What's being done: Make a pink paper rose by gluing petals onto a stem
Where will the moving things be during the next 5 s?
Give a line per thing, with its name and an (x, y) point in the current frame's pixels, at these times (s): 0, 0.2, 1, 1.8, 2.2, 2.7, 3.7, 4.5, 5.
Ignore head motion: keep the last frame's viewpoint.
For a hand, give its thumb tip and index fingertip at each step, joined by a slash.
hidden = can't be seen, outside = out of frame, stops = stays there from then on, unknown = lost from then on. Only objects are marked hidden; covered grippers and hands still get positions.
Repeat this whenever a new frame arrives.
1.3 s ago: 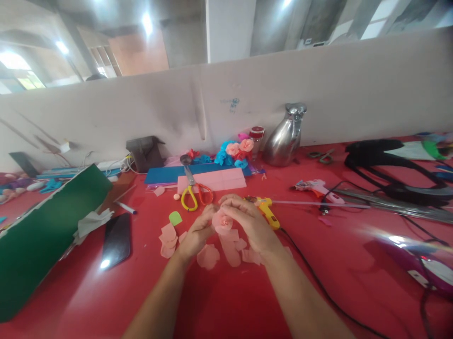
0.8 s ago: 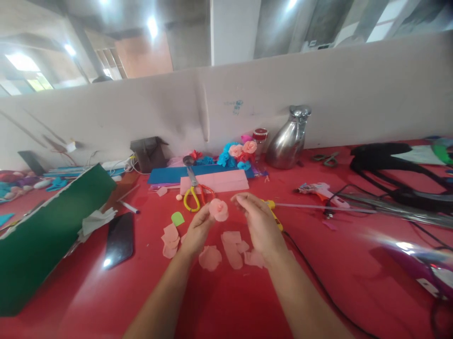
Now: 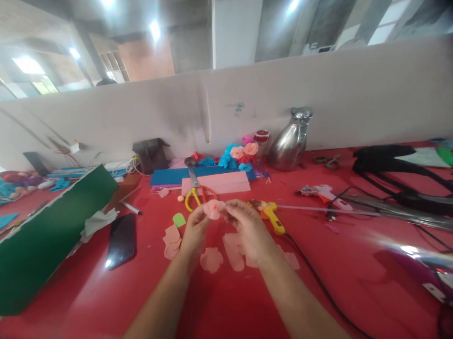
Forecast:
pink paper rose: (214, 209) (214, 209) (214, 210) (214, 211) (217, 212) (212, 207) (204, 198) stops
yellow hot glue gun: (269, 210) (269, 210) (269, 210) (269, 210) (269, 210) (269, 210) (268, 209) (272, 194) (248, 199)
left hand: (216, 211)/(219, 204) (215, 211)/(217, 205) (215, 213)/(216, 207) (217, 213)/(221, 207) (220, 214)/(223, 209) (213, 210)/(216, 204) (205, 202)/(209, 204) (205, 203)/(207, 206) (209, 206)/(209, 209)
right hand: (228, 205)/(226, 209) (228, 207)/(229, 211) (228, 209)/(227, 214) (226, 206)/(222, 211) (228, 204)/(226, 218) (239, 200)/(231, 204) (267, 211)/(273, 215) (266, 202)/(266, 196) (241, 207)/(242, 204)

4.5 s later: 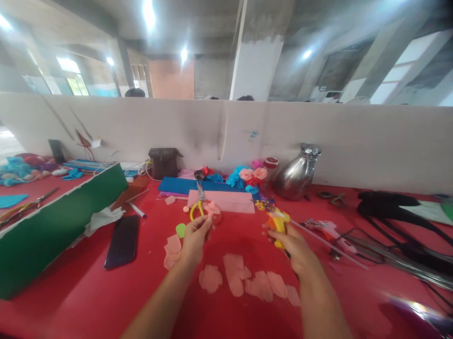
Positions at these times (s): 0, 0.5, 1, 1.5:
yellow hot glue gun: (277, 220) (257, 222) (239, 230) (240, 230)
right hand: (270, 228)/(271, 221) (247, 228)/(247, 225) (233, 235)/(233, 231) (233, 236)/(234, 235)

